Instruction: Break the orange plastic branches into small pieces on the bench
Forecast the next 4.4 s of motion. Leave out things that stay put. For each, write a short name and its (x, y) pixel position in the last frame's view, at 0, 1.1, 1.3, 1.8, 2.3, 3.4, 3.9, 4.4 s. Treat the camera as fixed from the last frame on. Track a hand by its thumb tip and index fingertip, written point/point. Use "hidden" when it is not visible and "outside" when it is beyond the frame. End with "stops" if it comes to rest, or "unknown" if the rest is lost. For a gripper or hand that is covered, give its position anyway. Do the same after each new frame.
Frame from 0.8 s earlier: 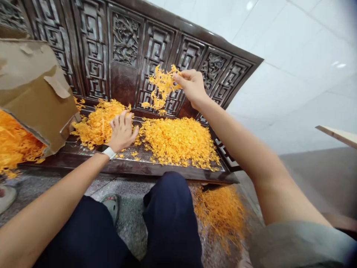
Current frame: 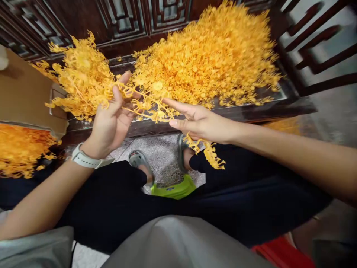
orange plastic branch: (162, 115) (149, 138) (152, 138) (142, 145) hidden (146, 153) (153, 149) (138, 165)
left hand: (117, 81)/(130, 80) (155, 110)/(163, 126) (169, 121)/(160, 126) (154, 118)/(141, 137) unknown
right hand: (169, 122)/(160, 107) (169, 106)/(169, 103) (163, 125)/(161, 119) (207, 57)/(210, 65) (246, 34)/(239, 27) (173, 67)/(205, 82) (183, 6)/(204, 62) (212, 70)/(225, 77)

